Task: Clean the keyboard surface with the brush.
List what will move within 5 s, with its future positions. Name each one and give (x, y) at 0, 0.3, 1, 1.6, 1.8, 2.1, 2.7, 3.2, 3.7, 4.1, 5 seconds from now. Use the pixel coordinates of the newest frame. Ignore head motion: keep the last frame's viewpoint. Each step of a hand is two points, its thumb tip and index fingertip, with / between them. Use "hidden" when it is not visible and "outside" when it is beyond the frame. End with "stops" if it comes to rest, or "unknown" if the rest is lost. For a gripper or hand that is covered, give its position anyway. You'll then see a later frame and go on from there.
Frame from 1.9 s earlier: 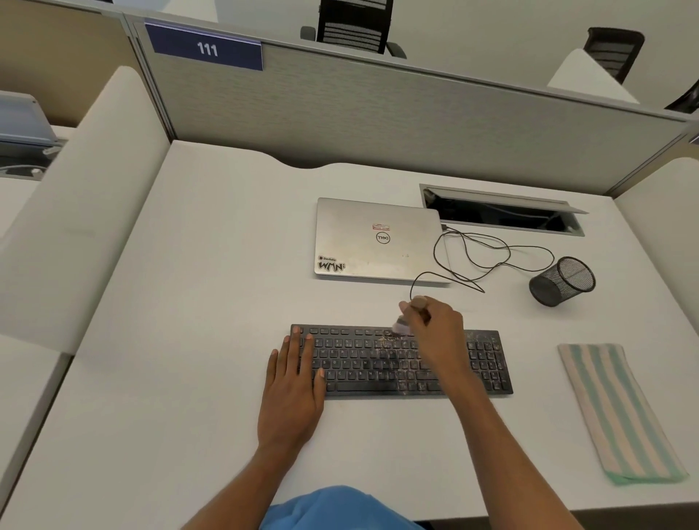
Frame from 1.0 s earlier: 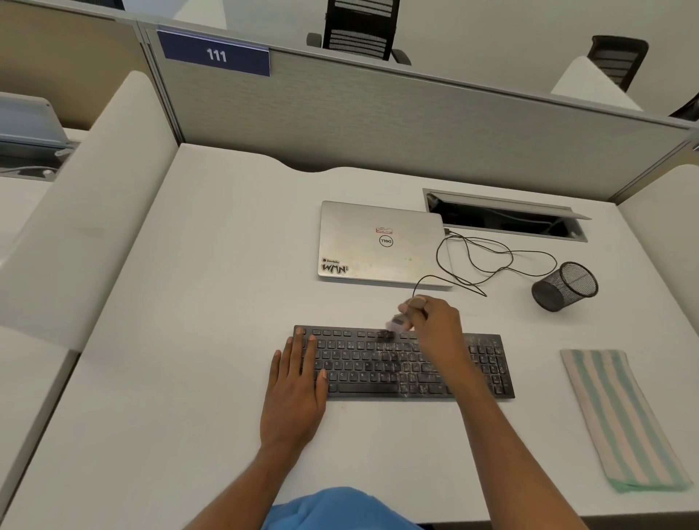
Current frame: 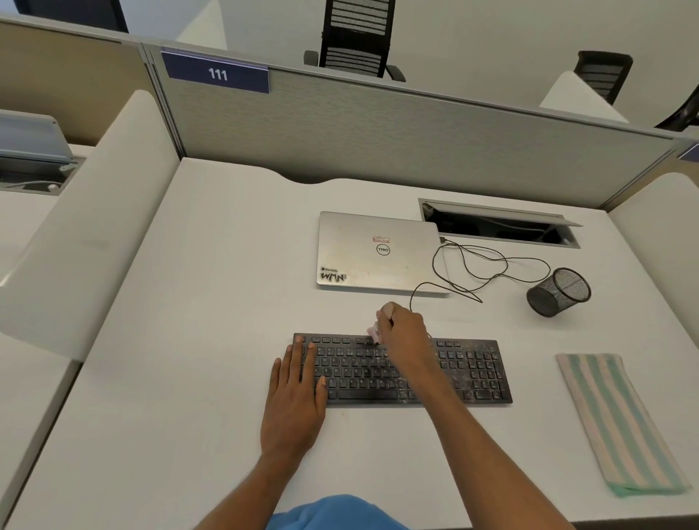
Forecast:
small cleaning brush with pale bristles: (381, 323) (394, 317) (395, 333) (377, 322) (372, 330) (379, 326) (385, 330) (379, 339) (389, 337) (391, 335) (381, 335)
right hand: (386, 313)/(391, 334) (397, 306)/(402, 328) (398, 313)/(401, 331) (380, 308)/(380, 328) (378, 316)/(382, 336) (384, 318)/(382, 328) (390, 320)/(395, 340) (385, 333)/(392, 350) (395, 328)/(401, 348) (396, 325)/(401, 346) (388, 326)/(393, 346)

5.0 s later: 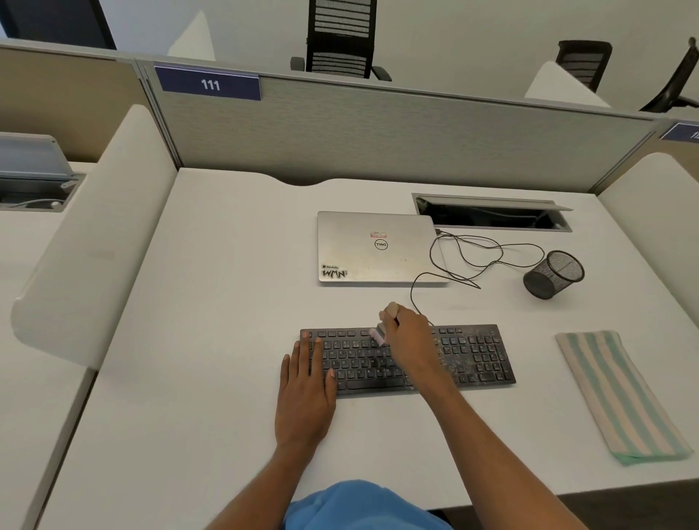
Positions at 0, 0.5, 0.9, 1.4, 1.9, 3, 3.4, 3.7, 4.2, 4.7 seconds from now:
small cleaning brush with pale bristles: (384, 325) (392, 338) (392, 339) (362, 334) (392, 331) (390, 338) (373, 339) (405, 341) (386, 348) (368, 351)
right hand: (391, 315)/(397, 334) (396, 324)/(401, 348) (396, 326)/(404, 349) (364, 328)/(364, 339) (394, 326)/(397, 336) (396, 336)/(401, 344) (375, 330)/(382, 343) (408, 332)/(412, 343) (395, 338)/(388, 348) (377, 348)/(364, 350)

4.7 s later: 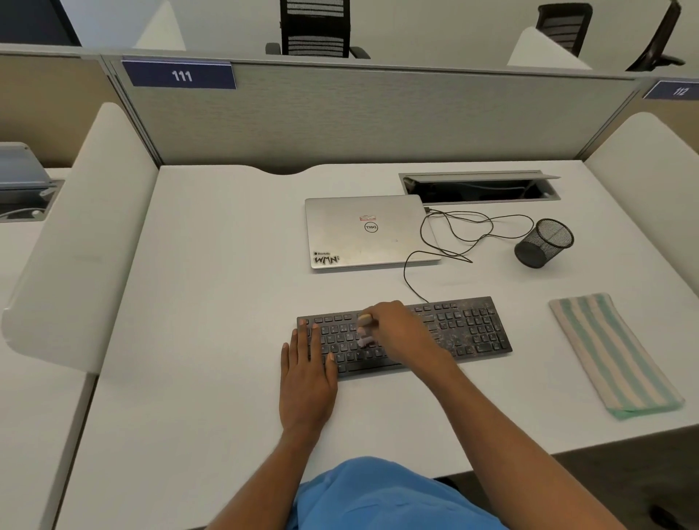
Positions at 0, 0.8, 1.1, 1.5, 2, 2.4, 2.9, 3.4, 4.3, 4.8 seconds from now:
small cleaning brush with pale bristles: (365, 332) (400, 333) (397, 314) (406, 325) (408, 340) (390, 326) (394, 328) (383, 328) (391, 337) (410, 344)
right hand: (373, 328)/(361, 331) (408, 327)/(399, 334) (399, 301)/(401, 323) (405, 304)/(409, 320) (405, 319)/(411, 333) (393, 311)/(400, 336) (400, 314)/(403, 338) (388, 319)/(392, 340) (386, 333)/(384, 344) (417, 335)/(410, 345)

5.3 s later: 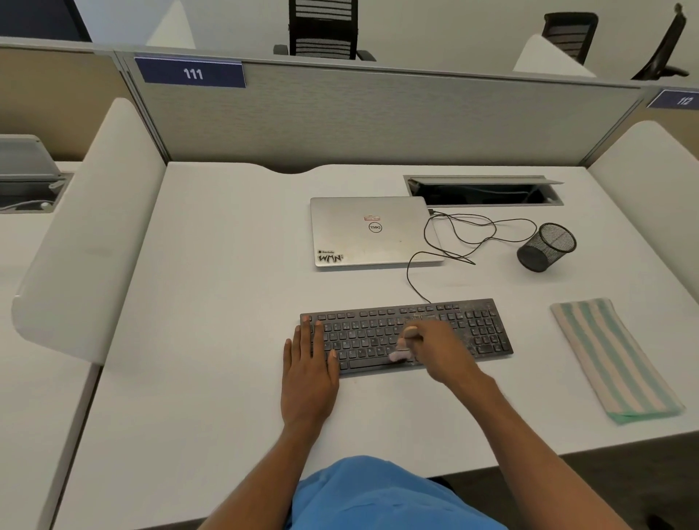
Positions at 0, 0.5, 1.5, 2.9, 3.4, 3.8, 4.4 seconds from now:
small cleaning brush with pale bristles: (404, 346) (406, 356) (414, 340) (428, 323) (399, 298) (403, 300) (411, 301)
right hand: (419, 340)/(412, 349) (416, 354)/(411, 361) (418, 328)/(421, 350) (429, 311)/(433, 330) (400, 282)/(404, 296) (406, 282)/(410, 299) (415, 292)/(419, 305)

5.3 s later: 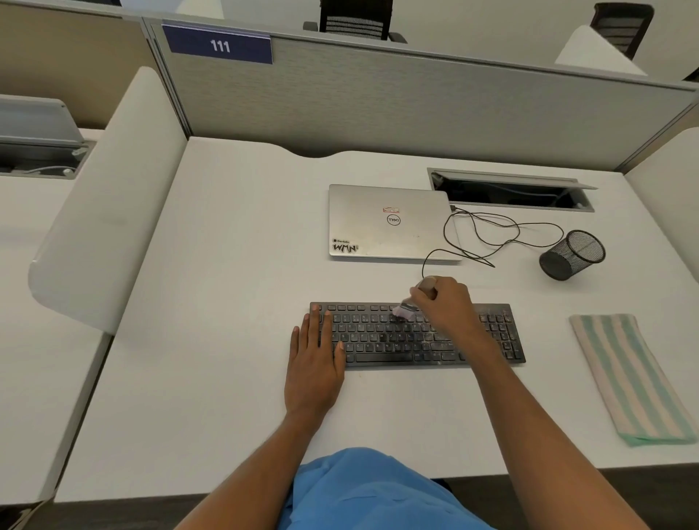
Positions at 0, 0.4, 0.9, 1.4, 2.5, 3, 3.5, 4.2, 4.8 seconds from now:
small cleaning brush with pale bristles: (413, 303) (435, 303) (418, 301) (407, 293) (427, 295) (442, 300) (436, 295) (434, 307) (439, 310)
right hand: (417, 292)/(419, 309) (438, 295)/(437, 308) (424, 296)/(421, 307) (412, 285)/(407, 293) (435, 286)/(437, 304) (447, 283)/(449, 300) (440, 286)/(445, 307) (440, 297)/(444, 317) (447, 306)/(446, 313)

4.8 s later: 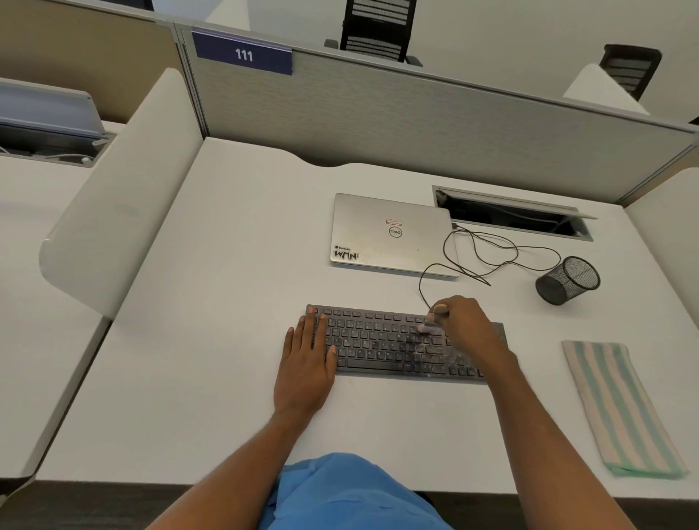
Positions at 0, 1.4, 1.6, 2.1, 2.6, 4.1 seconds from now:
small cleaning brush with pale bristles: (433, 321) (420, 318) (430, 325) (427, 323) (417, 323) (396, 333)
right hand: (440, 318)/(439, 325) (422, 306)/(428, 326) (435, 307)/(438, 327) (433, 309)/(435, 333) (423, 311)/(425, 334) (402, 324)/(407, 341)

